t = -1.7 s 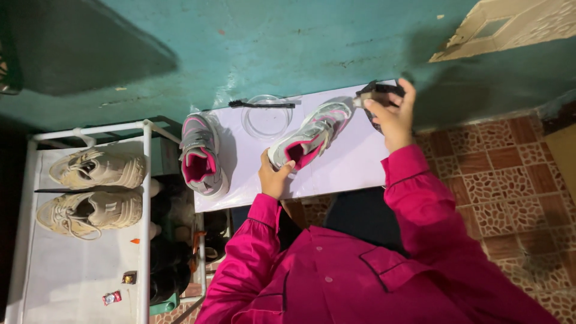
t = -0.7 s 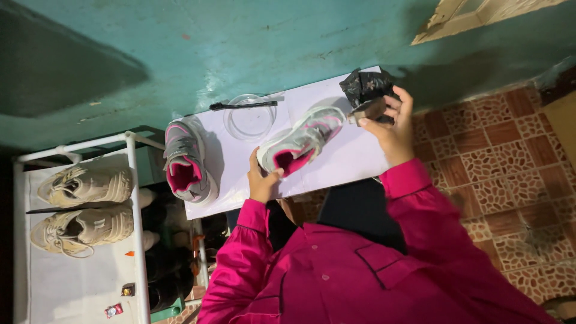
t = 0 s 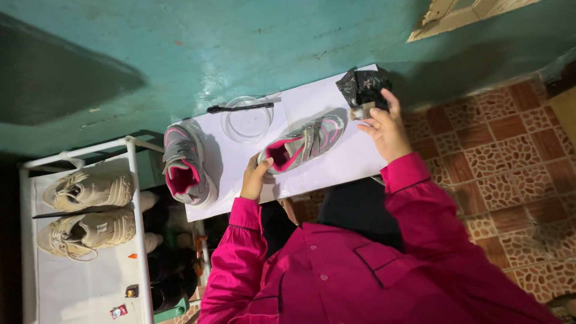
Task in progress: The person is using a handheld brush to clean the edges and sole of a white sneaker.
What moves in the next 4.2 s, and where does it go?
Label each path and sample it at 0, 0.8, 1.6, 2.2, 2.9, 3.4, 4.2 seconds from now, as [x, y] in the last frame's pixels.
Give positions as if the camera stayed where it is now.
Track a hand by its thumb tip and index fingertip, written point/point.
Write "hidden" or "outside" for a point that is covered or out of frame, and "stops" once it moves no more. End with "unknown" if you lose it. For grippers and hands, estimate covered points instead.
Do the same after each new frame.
grey, pink and white sneaker: [302, 145] [301, 166] [298, 165] [291, 155] [303, 145] [296, 145] [294, 163]
brown wooden shoe brush: [363, 112] [355, 140] [385, 133] [356, 127] [347, 114] [341, 109] [316, 127]
left hand: [271, 157]/[262, 153] [290, 204]/[261, 170] [284, 186]/[255, 168] [265, 167]/[245, 157] [311, 161]/[298, 143] [313, 158]/[324, 149] [330, 190]/[334, 166]
right hand: [371, 109]/[383, 89] [354, 162]/[378, 115] [381, 155]/[420, 109] [347, 141]/[378, 102] [332, 126]/[360, 88] [328, 115]/[357, 77] [306, 143]/[320, 97]

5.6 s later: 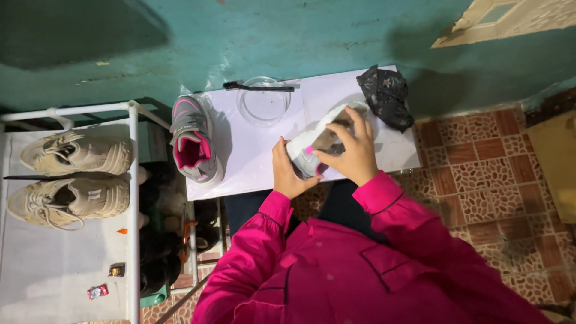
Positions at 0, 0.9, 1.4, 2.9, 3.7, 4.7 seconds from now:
brown wooden shoe brush: [331, 134] [330, 137] [324, 144] [316, 141] [318, 144] [338, 138]
left hand: [321, 178]/[282, 135] [322, 181]/[284, 138] [335, 255]/[333, 242] [317, 175]/[290, 145] stops
right hand: [318, 152]/[329, 127] [316, 151]/[327, 132] [313, 160]/[322, 139] [303, 159]/[312, 139] [303, 162]/[314, 145] [326, 156]/[341, 125]

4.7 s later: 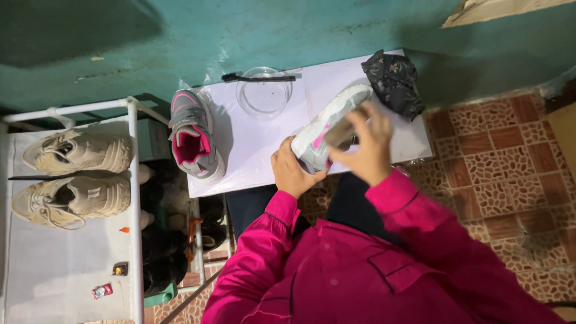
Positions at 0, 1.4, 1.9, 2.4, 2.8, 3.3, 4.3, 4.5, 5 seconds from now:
brown wooden shoe brush: [344, 129] [347, 129] [324, 144] [335, 126] [319, 143] [342, 120] [339, 132] [348, 126] [340, 146]
right hand: [332, 149]/[346, 115] [338, 146]/[354, 110] [317, 161]/[323, 121] [324, 145]/[335, 102] [311, 164]/[316, 119] [333, 138]/[348, 94] [332, 153]/[341, 107] [339, 146]/[355, 102] [331, 170]/[343, 126]

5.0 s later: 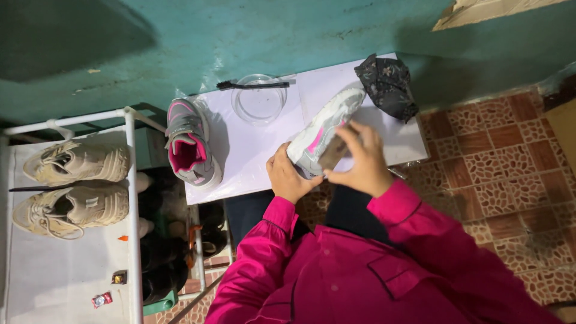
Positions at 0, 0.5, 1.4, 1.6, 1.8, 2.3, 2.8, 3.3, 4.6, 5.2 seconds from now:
brown wooden shoe brush: [335, 150] [369, 116] [343, 142] [337, 144] [328, 157] [342, 136] [342, 147] [349, 140] [349, 136] [341, 129]
right hand: [327, 174]/[337, 130] [355, 137]/[384, 93] [333, 167]/[345, 122] [329, 165]/[342, 123] [318, 180]/[326, 140] [334, 158]/[349, 116] [337, 174]/[342, 128] [344, 165]/[355, 117] [342, 160]/[356, 114] [327, 150]/[348, 111]

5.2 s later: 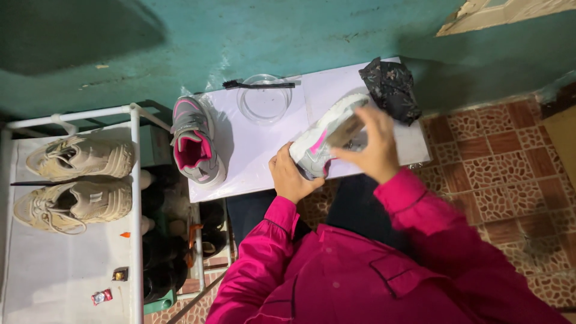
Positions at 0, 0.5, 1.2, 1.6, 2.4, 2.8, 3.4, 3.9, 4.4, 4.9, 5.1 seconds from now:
brown wooden shoe brush: [347, 130] [347, 127] [356, 113] [356, 117] [324, 148] [325, 143] [327, 133] [315, 141] [311, 146] [344, 129] [324, 160]
right hand: [332, 150]/[355, 111] [337, 145]/[358, 107] [340, 132]/[364, 91] [342, 140]/[371, 94] [318, 167]/[322, 124] [314, 163]/[325, 119] [316, 150]/[329, 108] [307, 160]/[314, 117] [304, 165]/[308, 124] [334, 145]/[351, 103] [318, 184]/[318, 141]

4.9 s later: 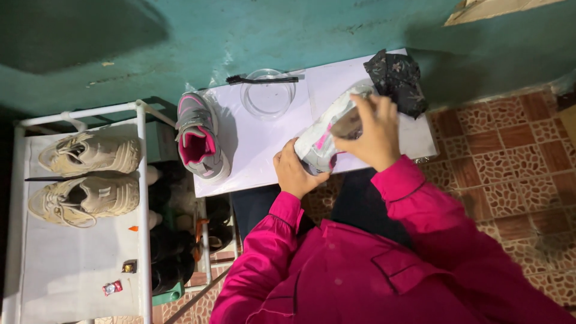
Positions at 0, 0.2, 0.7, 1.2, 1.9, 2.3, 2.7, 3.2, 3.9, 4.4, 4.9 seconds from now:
brown wooden shoe brush: [347, 123] [327, 154] [334, 151] [345, 140] [346, 139] [346, 149] [348, 152] [385, 119] [359, 128] [343, 147] [344, 128]
left hand: [327, 171]/[297, 140] [328, 172]/[295, 141] [330, 171]/[296, 141] [327, 172]/[297, 140] [328, 173]/[296, 140] [328, 173]/[296, 140] [327, 173]/[295, 140] [326, 172]/[293, 139] [319, 168]/[273, 131] stops
right hand: [337, 139]/[354, 97] [321, 179]/[321, 135] [324, 172]/[330, 130] [335, 158]/[346, 119] [336, 159]/[348, 121] [338, 172]/[348, 130] [345, 177]/[351, 133] [371, 140]/[404, 101] [347, 151]/[374, 108] [333, 170]/[352, 125] [327, 149]/[358, 106]

